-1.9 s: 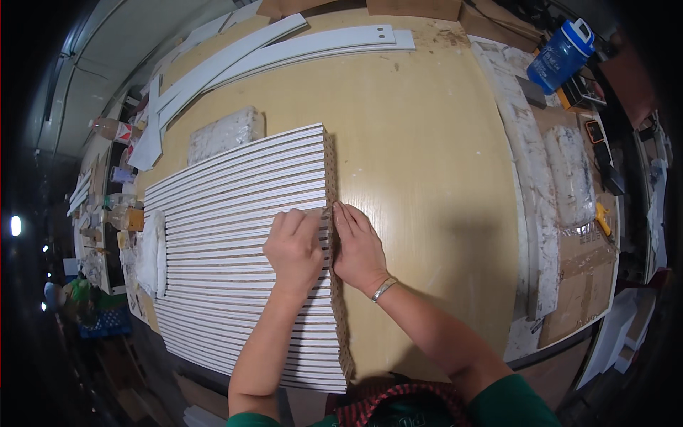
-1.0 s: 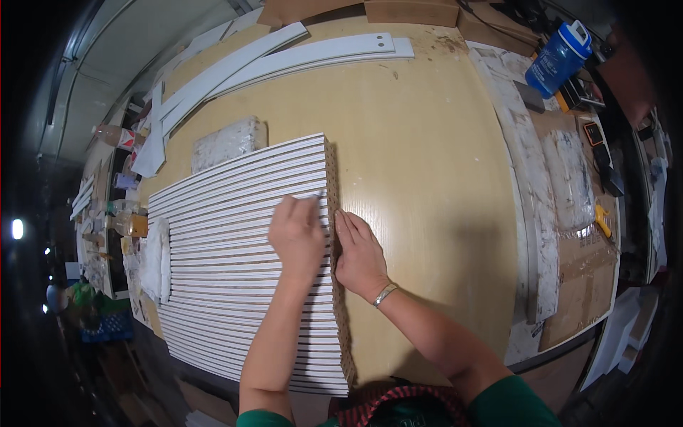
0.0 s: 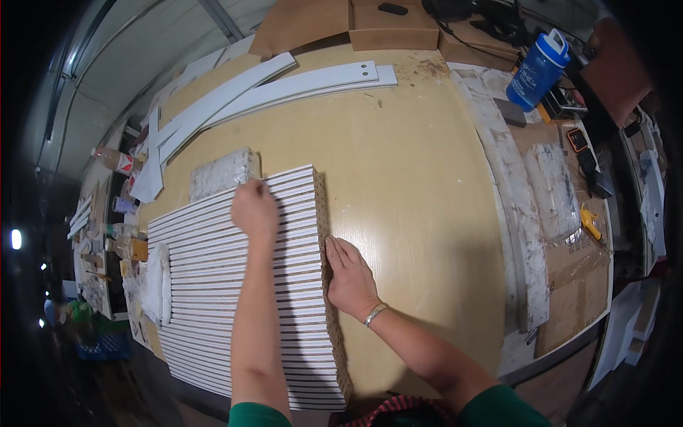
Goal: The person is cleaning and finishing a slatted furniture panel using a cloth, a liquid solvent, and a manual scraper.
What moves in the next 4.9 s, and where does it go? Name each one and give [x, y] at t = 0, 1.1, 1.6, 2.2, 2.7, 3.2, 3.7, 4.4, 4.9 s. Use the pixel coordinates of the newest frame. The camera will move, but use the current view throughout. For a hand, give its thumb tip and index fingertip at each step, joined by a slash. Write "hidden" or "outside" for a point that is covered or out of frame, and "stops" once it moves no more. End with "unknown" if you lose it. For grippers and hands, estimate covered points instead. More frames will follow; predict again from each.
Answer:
small metal scraper blade: [261, 183] [326, 239] [293, 235] [318, 238] [315, 245] [313, 242] [309, 241] [313, 241] [304, 241]
left hand: [271, 186]/[269, 186] [314, 241]/[310, 238] [300, 243]/[294, 233] [311, 247]/[310, 237] [309, 254]/[307, 245] [311, 253]/[309, 243] [308, 253]/[306, 243] stops

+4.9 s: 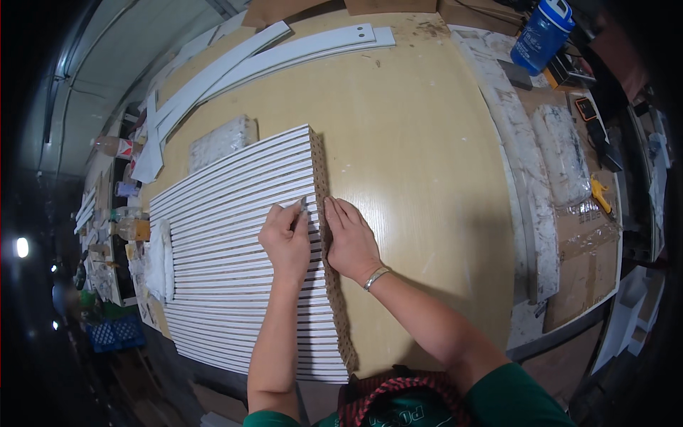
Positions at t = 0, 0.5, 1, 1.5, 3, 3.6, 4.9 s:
small metal scraper blade: [302, 203] [302, 202] [286, 206] [322, 234] [297, 235] [314, 226] [331, 274]
left hand: [304, 215]/[302, 205] [305, 214]/[303, 205] [294, 217]/[291, 208] [312, 240]/[309, 232] [301, 243]/[299, 236] [318, 236]/[315, 228] [320, 281]/[317, 274]
right hand: [334, 238]/[330, 199] [338, 236]/[331, 198] [334, 237]/[330, 198] [337, 235]/[333, 197] [349, 290]/[340, 253] stops

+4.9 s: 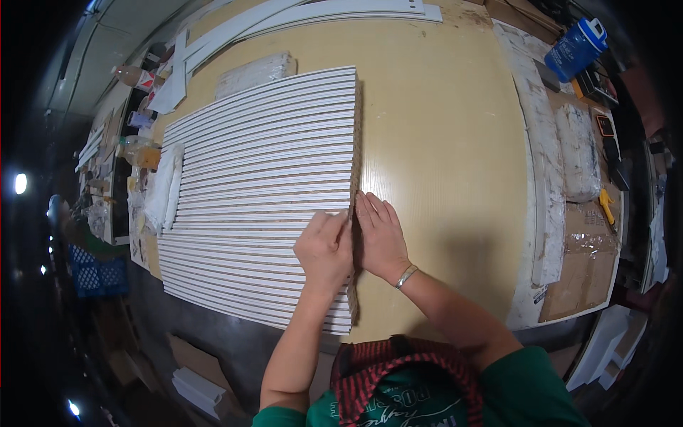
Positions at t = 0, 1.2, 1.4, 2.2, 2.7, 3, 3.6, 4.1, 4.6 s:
small metal scraper blade: [349, 213] [319, 262] [316, 267] [316, 273] [327, 281] [346, 284] [333, 281] stops
left hand: [336, 220]/[334, 211] [377, 299]/[379, 291] [316, 275]/[313, 268] [320, 283]/[315, 275] [330, 291]/[328, 285] [339, 294]/[337, 289] [321, 291]/[329, 283] [318, 288]/[325, 278] [320, 286]/[328, 279]
right hand: [361, 238]/[360, 197] [398, 257]/[383, 231] [418, 252]/[414, 218] [367, 315]/[356, 280] [364, 314]/[356, 279] [366, 312]/[356, 279] [356, 319]/[356, 274] stops

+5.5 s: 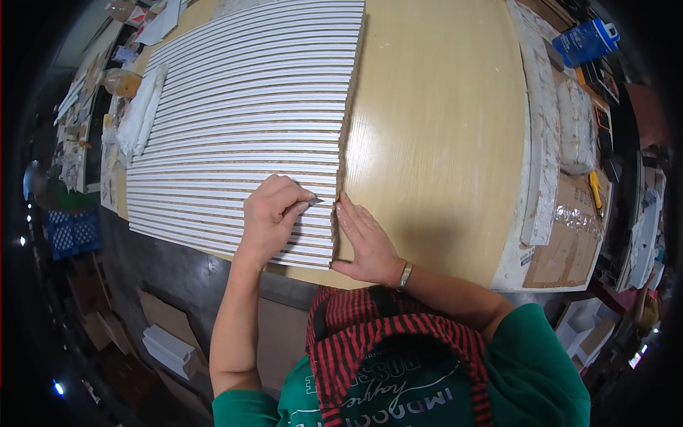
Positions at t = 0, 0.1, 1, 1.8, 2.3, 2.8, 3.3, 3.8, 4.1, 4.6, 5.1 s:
small metal scraper blade: [314, 201] [314, 201] [258, 210] [318, 229] [314, 230] [314, 229] [314, 228] [311, 229] [307, 225] [310, 224] [312, 228]
left hand: [304, 204]/[307, 197] [305, 203]/[309, 197] [255, 218]/[254, 211] [312, 233]/[309, 231] [311, 238]/[308, 236] [310, 236]/[308, 235] [310, 237]/[308, 236] [307, 236]/[305, 236] [302, 233]/[298, 230] [304, 230]/[301, 222] [310, 232]/[307, 230]

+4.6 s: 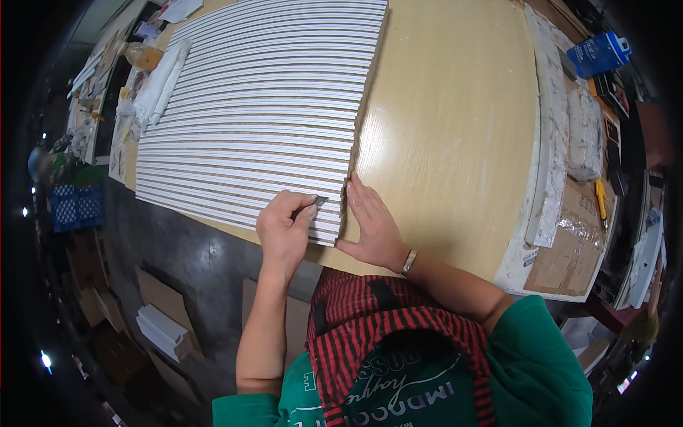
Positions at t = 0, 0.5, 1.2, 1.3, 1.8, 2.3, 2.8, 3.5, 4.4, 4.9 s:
small metal scraper blade: [318, 202] [320, 205] [270, 218] [332, 236] [326, 228] [314, 234] [275, 204] [145, 177] [191, 203] [175, 158]
left hand: [311, 208]/[309, 199] [317, 209]/[314, 206] [269, 221]/[267, 222] [323, 235]/[322, 234] [324, 230]/[322, 228] [311, 238]/[306, 238] [273, 209]/[271, 207] [146, 183]/[144, 181] [161, 146]/[157, 132] [146, 95]/[152, 81]

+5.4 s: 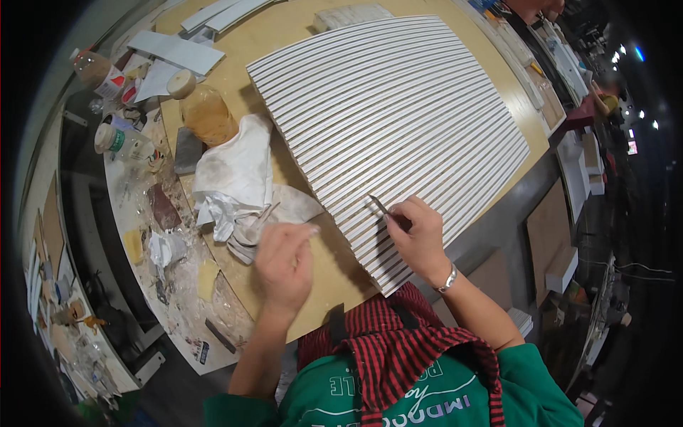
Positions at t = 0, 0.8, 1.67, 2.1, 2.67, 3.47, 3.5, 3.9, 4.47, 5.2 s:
small metal scraper blade: [386, 211] [386, 227] [366, 263] [375, 266] [366, 286] [362, 277] [362, 277] [380, 277] [373, 289] [374, 279]
left hand: [300, 244]/[308, 228] [365, 221]/[380, 219] [355, 258]/[365, 253] [357, 262]/[372, 260] [340, 276]/[362, 274] [339, 270]/[363, 268] [337, 272]/[361, 271] [352, 270]/[379, 268] [349, 281]/[374, 281] [349, 274]/[372, 274]
right hand: [390, 217]/[393, 213] [427, 156]/[442, 122] [519, 157]/[465, 130] [424, 177]/[437, 145] [425, 173]/[438, 143] stops

